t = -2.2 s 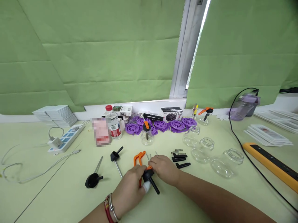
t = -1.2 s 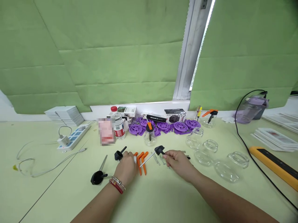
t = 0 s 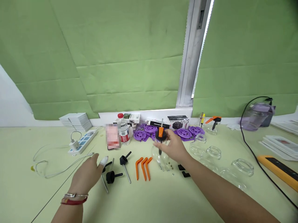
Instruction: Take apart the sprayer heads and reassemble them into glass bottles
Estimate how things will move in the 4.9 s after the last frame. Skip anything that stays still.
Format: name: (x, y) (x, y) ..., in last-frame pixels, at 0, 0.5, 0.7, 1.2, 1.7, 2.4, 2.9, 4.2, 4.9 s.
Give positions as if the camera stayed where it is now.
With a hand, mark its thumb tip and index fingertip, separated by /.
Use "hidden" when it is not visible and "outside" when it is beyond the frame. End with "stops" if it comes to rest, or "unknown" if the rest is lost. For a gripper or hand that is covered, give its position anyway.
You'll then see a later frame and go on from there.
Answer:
black sprayer head with metal spout: (161, 135) (151, 179) (148, 177) (148, 178) (149, 179) (148, 179) (148, 178) (144, 174) (143, 174)
orange trigger lever: (161, 131) (159, 174) (160, 179) (159, 180) (161, 182) (160, 182) (160, 182) (156, 175) (154, 174)
clear glass bottle: (160, 154) (156, 213) (150, 211) (150, 211) (150, 211) (149, 210) (148, 211) (149, 204) (147, 201)
black pump tube: (160, 151) (155, 206) (150, 206) (149, 205) (149, 206) (148, 206) (148, 204) (147, 200) (146, 199)
small brass nozzle tip: hidden (168, 161) (171, 168) (173, 171) (173, 174) (174, 176) (173, 173) stops
left hand: (108, 159)/(102, 157) (157, 176)/(156, 169) (154, 174)/(156, 171) (153, 173)/(156, 173) (154, 173)/(157, 174) (153, 173)/(157, 174) (153, 172)/(157, 174) (148, 168)/(153, 170) (146, 167)/(150, 168)
right hand: (155, 144)/(159, 136) (167, 172)/(167, 177) (171, 163)/(173, 173) (172, 166)/(175, 175) (171, 167)/(175, 176) (171, 170)/(175, 174) (172, 170)/(175, 175) (178, 172)/(176, 176) (176, 175)/(174, 180)

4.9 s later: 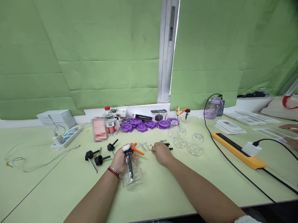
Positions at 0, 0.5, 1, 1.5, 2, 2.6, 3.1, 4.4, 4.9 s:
black sprayer head with metal spout: (128, 152) (128, 148) (129, 153) (130, 154) (129, 154) (138, 161) (132, 153) (137, 146) (141, 154)
orange trigger lever: (137, 151) (133, 139) (132, 140) (133, 141) (133, 141) (143, 150) (133, 141) (130, 147) (144, 166)
clear glass bottle: (132, 173) (144, 157) (146, 152) (147, 155) (146, 156) (167, 167) (190, 151) (189, 146) (189, 146)
black pump tube: (131, 172) (143, 155) (144, 152) (146, 153) (144, 156) (154, 161) (146, 148) (150, 146) (150, 153)
left hand: (130, 145)/(134, 146) (128, 142)/(130, 142) (131, 142)/(131, 151) (131, 142)/(131, 150) (131, 143)/(131, 151) (141, 149)/(140, 159) (132, 143)/(132, 150) (132, 148)/(131, 139) (145, 155)/(142, 158)
right hand: (155, 152)/(154, 156) (149, 147)/(147, 153) (150, 162)/(148, 140) (152, 146)/(147, 142) (146, 159)/(146, 146) (173, 172)/(171, 177) (186, 156)/(194, 145) (151, 149)/(149, 150) (150, 154)/(152, 158)

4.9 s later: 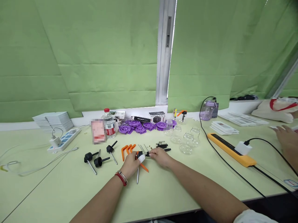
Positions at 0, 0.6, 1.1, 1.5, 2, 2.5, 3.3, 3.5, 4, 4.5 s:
right hand: (150, 155)/(151, 158) (148, 155)/(147, 152) stops

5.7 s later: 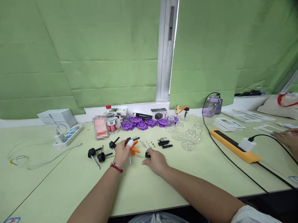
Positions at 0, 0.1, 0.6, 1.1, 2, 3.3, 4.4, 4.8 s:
black sprayer head with metal spout: (129, 142) (129, 142) (130, 142) (131, 143) (131, 143) (131, 142) (142, 152) (145, 160)
orange trigger lever: (135, 150) (135, 150) (136, 152) (137, 152) (137, 152) (136, 152) (141, 164) (139, 172)
black pump tube: (148, 155) (151, 152) (154, 146) (164, 143) stops
left hand: (132, 141)/(132, 144) (132, 142)/(133, 144) (134, 142)/(134, 144) (135, 142)/(135, 144) (135, 142)/(135, 145) (135, 142)/(135, 145) (147, 157)/(146, 158) (147, 166)/(144, 168)
right hand: (143, 163)/(146, 154) (147, 158)/(149, 151) (152, 148)/(153, 145) (167, 136)/(165, 135) (170, 136)/(166, 137) (158, 139)/(158, 136) (147, 152)/(144, 150) (143, 154)/(144, 153)

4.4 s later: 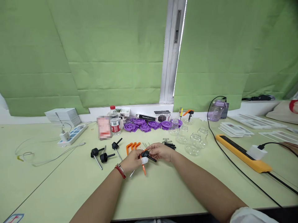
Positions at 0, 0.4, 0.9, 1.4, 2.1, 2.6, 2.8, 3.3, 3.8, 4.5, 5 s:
black sprayer head with metal spout: (145, 155) (148, 164) (146, 167) (139, 145) (147, 140) (94, 135) (76, 154) (87, 154) stops
orange trigger lever: (143, 167) (141, 175) (137, 177) (135, 156) (127, 152) (124, 150) stops
left hand: (150, 160)/(149, 161) (150, 170)/(146, 171) (147, 174)/(146, 173) (139, 149)/(140, 148) (126, 144)/(125, 142) (100, 141)/(96, 136) (83, 156)/(75, 156) unknown
right hand: (150, 155)/(147, 152) (146, 157)/(147, 156) (146, 150)/(144, 152) (142, 147)/(142, 149) (149, 142)/(149, 144) (160, 144)/(158, 141) (172, 149)/(173, 142) (177, 169)/(180, 155) (179, 171)/(181, 157) unknown

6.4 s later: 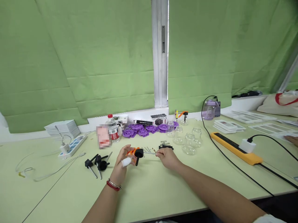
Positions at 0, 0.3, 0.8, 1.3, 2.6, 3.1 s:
black sprayer head with metal spout: (139, 153) (135, 161) (136, 163) (136, 162) (138, 165) (138, 165)
left hand: (132, 158)/(133, 148) (138, 155)/(139, 159) (138, 156)/(137, 163) (139, 158)/(140, 160) (143, 162)/(145, 163) (143, 162)/(145, 163)
right hand: (157, 155)/(158, 161) (151, 150)/(153, 156) (153, 149)/(153, 149) (159, 152)/(159, 154) (157, 158)/(159, 159) (157, 158)/(159, 159)

